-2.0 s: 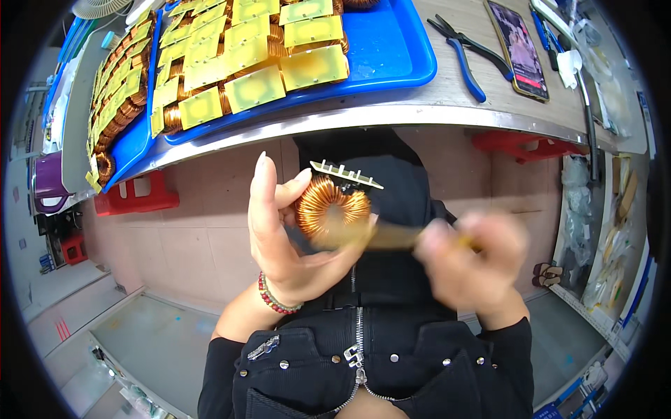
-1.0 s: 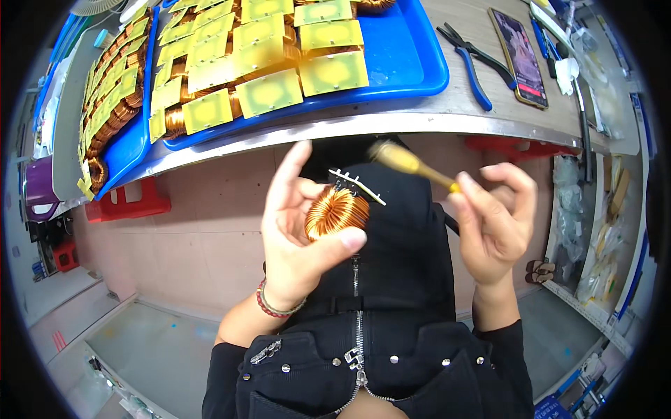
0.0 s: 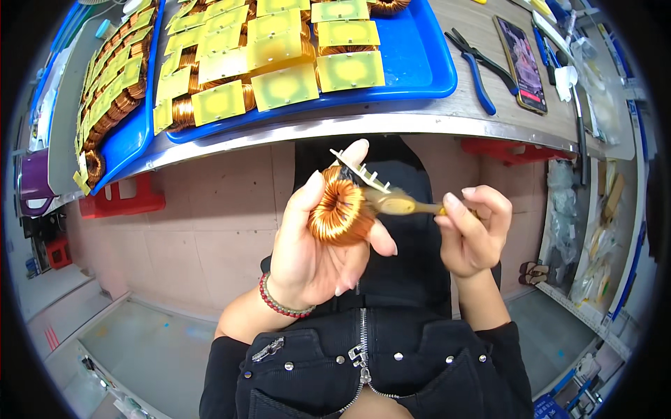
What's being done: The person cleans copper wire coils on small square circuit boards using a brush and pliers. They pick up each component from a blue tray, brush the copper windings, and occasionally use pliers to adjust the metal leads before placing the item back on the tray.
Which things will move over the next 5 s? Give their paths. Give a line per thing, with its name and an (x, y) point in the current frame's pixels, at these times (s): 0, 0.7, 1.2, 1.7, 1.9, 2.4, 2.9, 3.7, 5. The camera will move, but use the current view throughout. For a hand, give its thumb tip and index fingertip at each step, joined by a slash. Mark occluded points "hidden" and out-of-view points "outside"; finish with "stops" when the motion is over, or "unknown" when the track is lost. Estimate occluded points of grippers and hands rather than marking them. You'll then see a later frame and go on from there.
yellow-handled brush: (421, 207) (428, 110) (499, 55) (425, 25) (423, 24) (481, 40) (382, 225) (386, 297) (438, 191)
copper coil on yellow board: (343, 203) (389, 179) (443, 29) (399, 4) stops
copper coil on yellow board: (91, 166) (91, 166) (91, 166) (91, 166) (95, 164) (112, 171) (336, 218) (366, 204) (334, 206)
left hand: (304, 170)/(361, 145) (330, 157)/(419, 168) (390, 205)/(356, 100) (137, 157)/(102, 160) (109, 161)/(82, 161) (127, 162)/(74, 171) (356, 233)/(261, 143) (377, 245)/(351, 154) (285, 195)/(326, 157)
right hand: (430, 214)/(443, 200) (413, 140)/(392, 171) (456, 65)/(457, 15) (419, 29)/outside (415, 32)/outside (496, 58)/(507, 38) (424, 229)/(438, 231) (371, 235)/(385, 211) (456, 204)/(464, 189)

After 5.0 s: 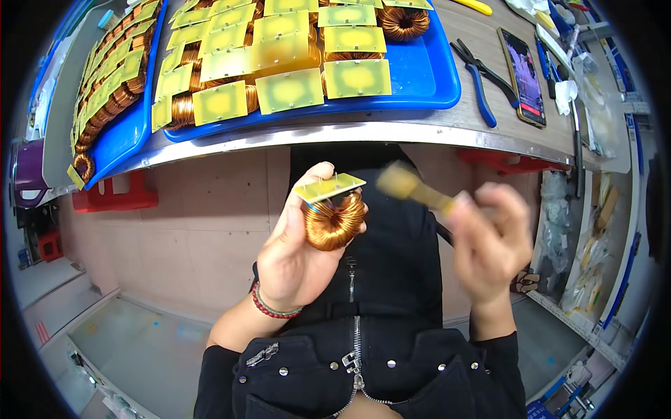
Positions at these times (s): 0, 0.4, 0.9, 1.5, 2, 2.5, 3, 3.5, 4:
yellow-handled brush: (436, 200) (446, 199) (421, 193) (455, 180) (442, 192) (385, 258) (444, 204) (431, 220) (472, 207)
copper coil on yellow board: (333, 214) (334, 219) (325, 217) (313, 222) (330, 221) (332, 214) (331, 213) (325, 204) (338, 213)
left hand: (284, 201)/(326, 164) (287, 201)/(334, 166) (270, 199)/(316, 161) (254, 211)/(315, 166) (284, 201)/(324, 154) (293, 196)/(338, 161) (284, 206)/(332, 154) (279, 199)/(323, 141) (285, 190)/(349, 146)
right hand: (454, 214)/(462, 199) (457, 213)/(465, 200) (438, 207)/(451, 192) (468, 197)/(476, 179) (451, 206)/(459, 192) (397, 260)/(403, 246) (463, 212)/(474, 205) (449, 222)/(458, 215) (471, 227)/(490, 206)

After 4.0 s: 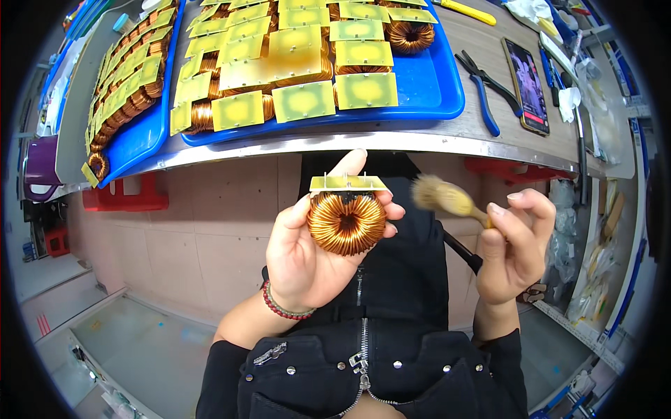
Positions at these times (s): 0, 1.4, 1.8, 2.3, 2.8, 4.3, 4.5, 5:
yellow-handled brush: (474, 213) (408, 214) (465, 176) (421, 220) (456, 219) (408, 171) (440, 187) (462, 111)
copper coil on yellow board: (347, 216) (342, 207) (332, 209) (341, 211) (334, 212) (368, 208) (376, 206) (399, 124)
left hand: (298, 194)/(358, 154) (295, 188)/(345, 145) (291, 186)/(335, 148) (299, 192)/(349, 149) (278, 195)/(335, 150) (374, 222)/(339, 187) (372, 222)/(356, 191) (448, 60)/(451, 46)
right hand: (473, 232)/(491, 211) (421, 224)/(433, 198) (473, 188)/(481, 180) (436, 225)/(446, 213) (458, 229)/(465, 210) (413, 235)/(357, 192) (408, 247)/(435, 147) (437, 95)/(469, 54)

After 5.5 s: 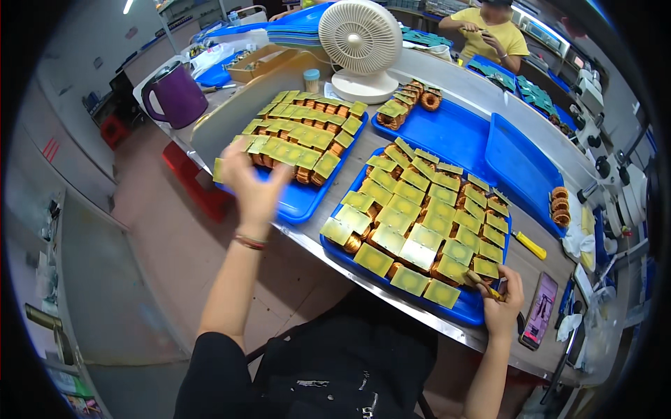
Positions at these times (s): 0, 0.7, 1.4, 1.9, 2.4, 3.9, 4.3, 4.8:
yellow-handled brush: (485, 287) (489, 308) (445, 378) (427, 393) (395, 410) (437, 409) (430, 413) (439, 409)
blue and black pliers: (508, 305) (508, 305) (508, 305) (508, 305) (508, 305) (428, 381) stops
copper coil on yellow board: (221, 171) (258, 191) (394, 356) (397, 362) (399, 352) (368, 366) stops
left hand: (290, 165)/(252, 138) (269, 196)/(237, 181) (393, 365)/(386, 311) (398, 375)/(391, 334) (398, 372)/(405, 323) (376, 373)/(388, 361) (372, 370)/(385, 354) (368, 379)/(385, 362)
right hand: (483, 288)/(499, 269) (492, 327)/(505, 317) (386, 394)/(437, 344) (379, 385)/(423, 351) (389, 384)/(420, 370) (458, 380)/(456, 375) (454, 387)/(454, 380) (453, 385)/(457, 376)

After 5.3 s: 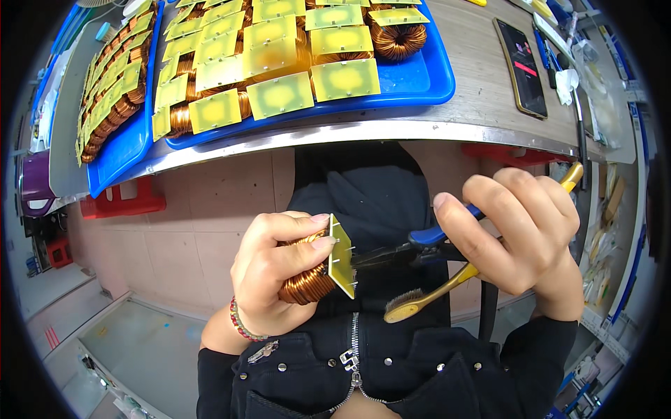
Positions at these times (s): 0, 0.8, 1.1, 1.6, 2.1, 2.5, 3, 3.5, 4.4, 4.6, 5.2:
yellow-handled brush: (467, 273) (473, 259) (468, 259) (472, 262) (516, 96) (519, 91) (392, 236) (477, 166) (450, 163) (433, 223) (455, 184)
blue and black pliers: (417, 247) (428, 230) (420, 233) (420, 234) (515, 92) (493, 86) stops
copper coil on yellow board: (317, 266) (309, 249) (310, 252) (315, 250) (336, 216) (333, 228) (329, 227) (329, 215) (323, 211) (332, 212) (324, 203)
left hand: (330, 266)/(324, 245) (344, 275)/(303, 198) (340, 270)/(310, 198) (344, 266)/(325, 204) (284, 201)/(324, 161) (279, 215)/(305, 180) (276, 225)/(297, 165) (356, 258)/(284, 169) (363, 226)/(245, 149) (378, 239)/(281, 140) (253, 190)/(311, 140)
right hand: (469, 207)/(465, 201) (463, 214)/(460, 177) (452, 215)/(452, 179) (452, 223)/(455, 187) (504, 105)/(531, 92) (526, 119)/(531, 103) (416, 230)/(423, 235) (483, 180)/(501, 172) (469, 178)/(482, 168) (451, 228)/(469, 218) (470, 201)/(480, 192)

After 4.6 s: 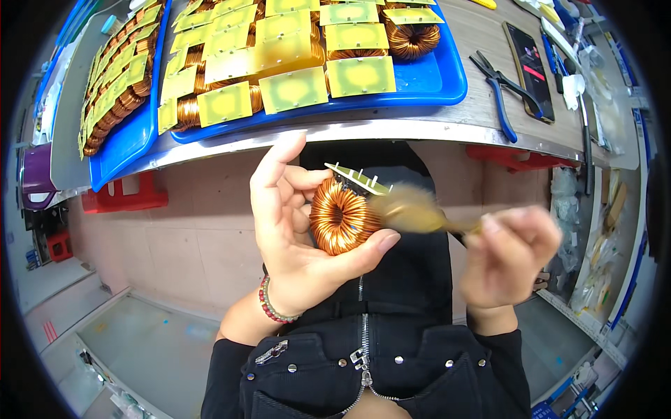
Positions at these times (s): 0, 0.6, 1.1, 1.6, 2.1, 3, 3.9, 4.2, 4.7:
yellow-handled brush: (446, 223) (465, 185) (474, 186) (421, 207) (486, 172) (477, 208) (415, 66) (449, 69) (342, 253)
copper coil on yellow board: (346, 211) (339, 203) (342, 200) (344, 204) (354, 201) (457, 185) hidden hidden (427, 32)
copper coil on yellow board: (138, 72) (138, 72) (138, 72) (138, 72) (138, 72) (138, 72) (138, 72) (140, 80) (278, 215)
left hand: (391, 238)/(295, 135) (265, 186)/(323, 137) (291, 167)/(349, 137) (306, 172)/(359, 147) (283, 176)/(318, 118) (415, 209)/(373, 107) (149, 84)/(117, 72) (152, 80)/(127, 70) (312, 214)/(220, 141)
right hand: (462, 229)/(482, 219) (480, 203)/(490, 194) (483, 201)/(493, 191) (437, 205)/(449, 199) (488, 186)/(499, 174) (436, 240)/(453, 154) (413, 76)/(439, 20) (433, 83)/(475, 22) (394, 238)/(399, 233)

